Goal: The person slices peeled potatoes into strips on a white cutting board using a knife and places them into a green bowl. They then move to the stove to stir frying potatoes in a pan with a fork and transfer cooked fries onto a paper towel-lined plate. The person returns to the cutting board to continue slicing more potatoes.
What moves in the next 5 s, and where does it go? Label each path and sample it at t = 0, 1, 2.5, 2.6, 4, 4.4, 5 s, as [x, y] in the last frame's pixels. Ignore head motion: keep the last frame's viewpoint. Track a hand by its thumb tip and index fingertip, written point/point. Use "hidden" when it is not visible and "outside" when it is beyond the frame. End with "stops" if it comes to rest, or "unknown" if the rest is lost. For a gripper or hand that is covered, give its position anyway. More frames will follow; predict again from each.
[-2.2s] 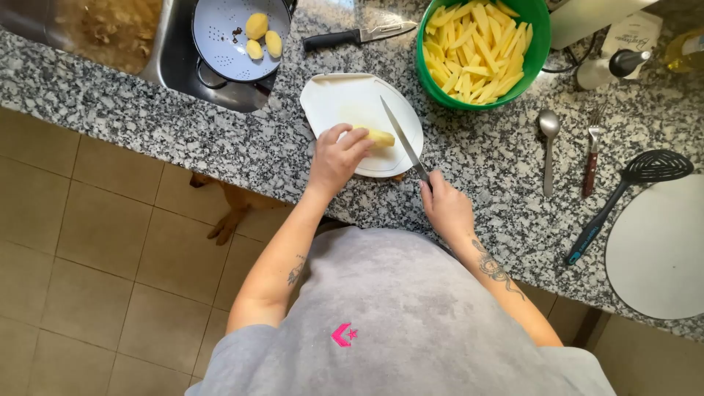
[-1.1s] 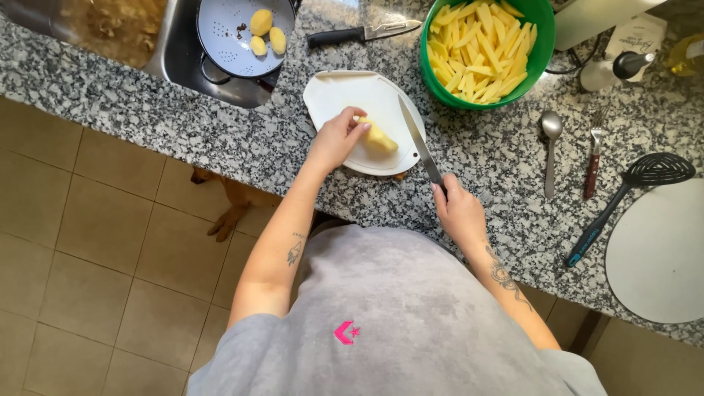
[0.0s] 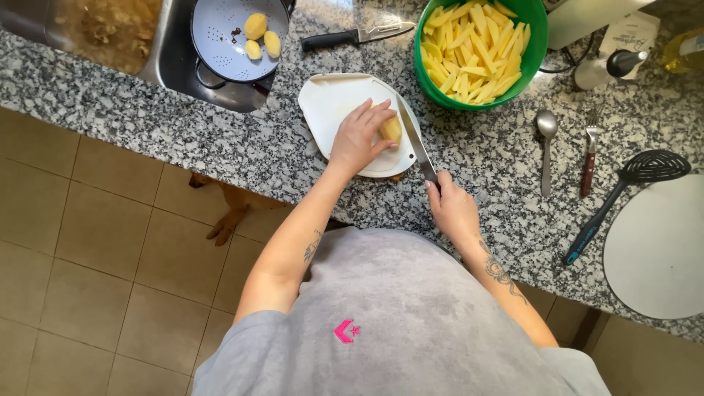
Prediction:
large kitchen knife with black handle: [419, 148] [390, 135] [377, 126] [369, 120] [366, 125] stops
peeled potato cut into strips: [387, 128] [374, 135] [370, 132] [367, 131] [365, 129] [368, 134] [365, 136]
left hand: [398, 145]/[394, 113] [375, 142]/[370, 128] [375, 141]/[367, 129] [376, 143]/[368, 129] [372, 144]/[362, 131] [367, 136]/[360, 134] [362, 132]/[355, 137]
right hand: [429, 184]/[435, 189] [408, 175]/[416, 179] [396, 163]/[402, 169] [387, 156]/[393, 163] [383, 161]/[388, 163] [391, 166]/[395, 172] [384, 170]/[390, 173]

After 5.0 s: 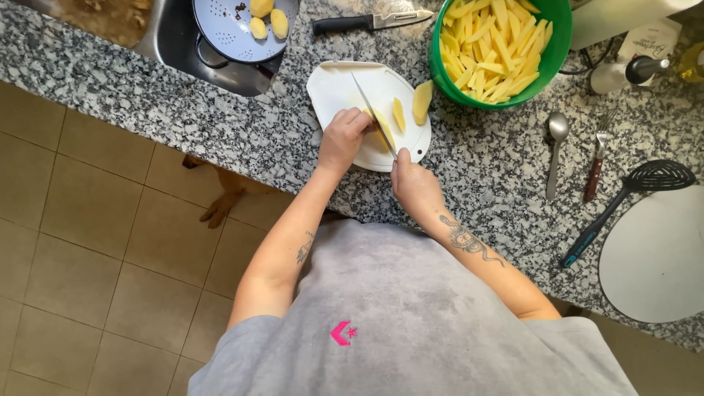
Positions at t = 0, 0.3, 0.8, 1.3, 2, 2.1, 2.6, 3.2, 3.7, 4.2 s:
large kitchen knife with black handle: [378, 122] [374, 116] [382, 124] [402, 139] [395, 135] [394, 137] [383, 127] [377, 121] [366, 109] [365, 118]
peeled potato cut into strips: [377, 129] [373, 119] [375, 111] [379, 117] [378, 124] [377, 125] [376, 127] [374, 126] [369, 122] [369, 122]
left hand: [374, 124]/[366, 129] [375, 125]/[367, 130] [339, 115]/[342, 114] [367, 123]/[366, 113] [374, 124]/[374, 117] [374, 124]/[373, 118] [368, 119]/[370, 121] [364, 118]/[364, 121] [363, 120]/[365, 119] [355, 117]/[354, 114]
right hand: [395, 166]/[400, 168] [387, 154]/[392, 154] [385, 147]/[384, 138] [421, 172]/[423, 174] [414, 171]/[417, 172] [412, 170]/[414, 171] [402, 160]/[406, 163] [394, 154]/[398, 158] [379, 143]/[386, 139] [383, 156]/[388, 152]

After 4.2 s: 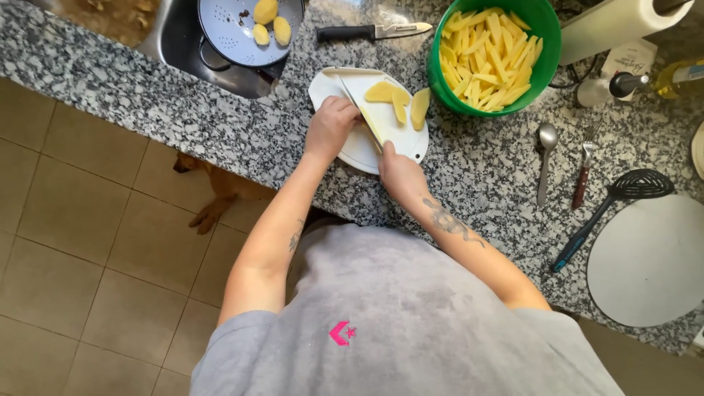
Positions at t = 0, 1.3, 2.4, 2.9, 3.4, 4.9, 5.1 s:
large kitchen knife with black handle: [366, 122] [385, 144] [369, 129] [369, 129] [364, 123] [359, 121] [367, 132]
left hand: [356, 121]/[355, 118] [318, 107]/[318, 95] [353, 124]/[352, 114] [353, 123]/[348, 115] [348, 121]/[346, 121] [348, 127]/[345, 124] [346, 128]/[341, 118]
right hand: [383, 159]/[387, 156] [404, 174]/[407, 178] [383, 164]/[387, 162] [386, 163]/[390, 166] [384, 161]/[389, 161] [378, 157]/[380, 153] [383, 164]/[388, 160]

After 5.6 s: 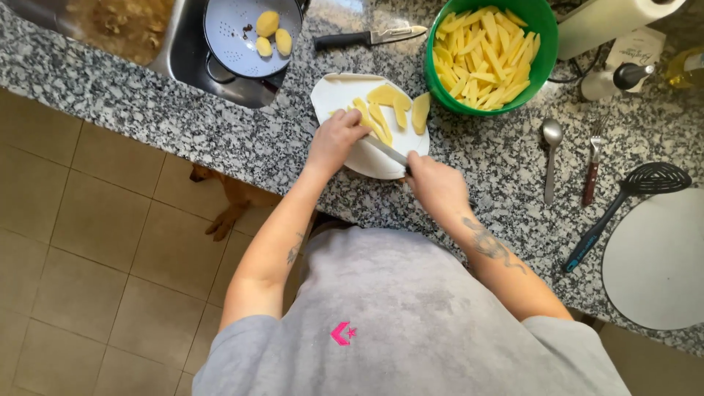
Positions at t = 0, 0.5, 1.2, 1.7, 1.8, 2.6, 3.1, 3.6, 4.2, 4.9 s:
large kitchen knife with black handle: [387, 151] [444, 149] [463, 161] [411, 155] [407, 158] [380, 132] [370, 116] [419, 129] [446, 149] [408, 137]
peeled potato cut into strips: [370, 121] [372, 118] [359, 115] [367, 125] [369, 126] [369, 129] [369, 122] [349, 115] [372, 115] [378, 118]
left hand: [365, 135]/[365, 135] [397, 146]/[392, 132] [391, 123]/[388, 122] [373, 135]/[370, 127] [375, 133]/[371, 126] [370, 136]/[367, 128] [369, 131]/[367, 123] [377, 140]/[378, 133] [375, 120]/[389, 109] [377, 117]/[374, 108]
right hand: [410, 174]/[416, 171] [458, 182]/[467, 178] [475, 194]/[483, 193] [428, 193]/[435, 196] [424, 195]/[431, 196] [394, 167]/[399, 170] [382, 156]/[388, 153] [430, 163]/[435, 168] [454, 189]/[459, 194] [427, 165]/[430, 165]

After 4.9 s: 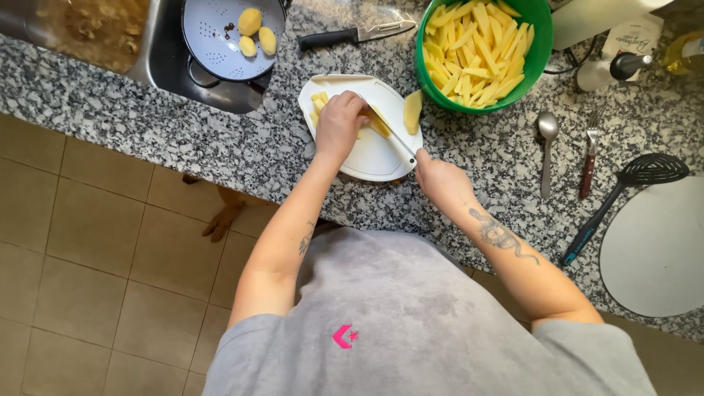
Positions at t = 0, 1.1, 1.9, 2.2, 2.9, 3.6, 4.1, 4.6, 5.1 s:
large kitchen knife with black handle: [400, 140] [374, 117] [369, 117] [381, 132] [390, 128] [446, 148] [419, 150] [405, 143] [389, 118]
peeled potato cut into strips: [368, 120] [363, 119] [362, 120] [365, 118] [362, 119] [334, 121] [372, 125] stops
left hand: [367, 119]/[364, 110] [359, 118]/[355, 110] [352, 119]/[350, 113] [353, 122]/[349, 113] [343, 116]/[344, 102] [403, 123]/[411, 115] [370, 129]/[376, 117] [382, 131]/[382, 118] [382, 133]/[380, 118]
right hand: [420, 168]/[423, 167] [387, 142]/[391, 138] [387, 146]/[390, 143] [400, 160]/[405, 164] [404, 158]/[410, 160] [457, 184]/[464, 189] [435, 179]/[441, 185] [420, 176]/[425, 175] [403, 150]/[409, 150]

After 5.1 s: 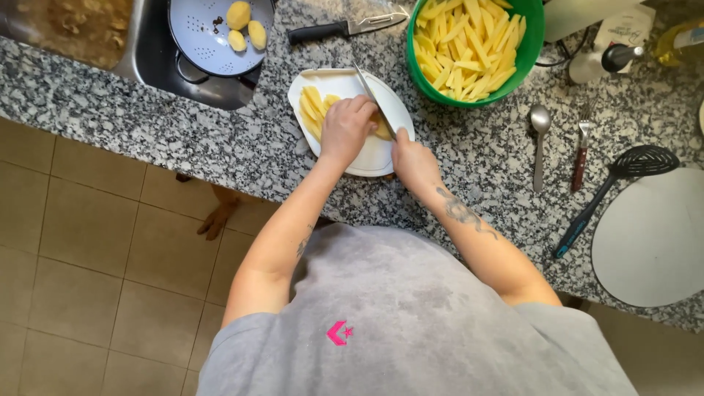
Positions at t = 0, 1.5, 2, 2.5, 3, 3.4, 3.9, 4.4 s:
large kitchen knife with black handle: [381, 112] [375, 118] [393, 144] [418, 152] [376, 140] [395, 137] [444, 130] [458, 121]
white cutting board: [351, 121] [351, 121] [351, 121] [351, 121] [351, 121] [353, 121] [346, 102] [451, 51]
peeled potato cut into strips: [368, 123] [357, 114] [328, 113] [331, 118] [340, 121] [334, 119] [323, 98] [454, 33]
left hand: [374, 128]/[372, 113] [368, 122]/[366, 118] [383, 137]/[380, 128] [329, 112]/[314, 79] [330, 146]/[323, 88] [311, 137]/[302, 138] [288, 118]/[298, 117] [410, 46]/[415, 50]
right hand: [395, 144]/[401, 144] [390, 151]/[397, 150] [406, 165]/[410, 150] [443, 178]/[446, 165] [393, 165]/[391, 141] [413, 164]/[412, 138] [456, 165]/[465, 136] [480, 166]/[480, 123]

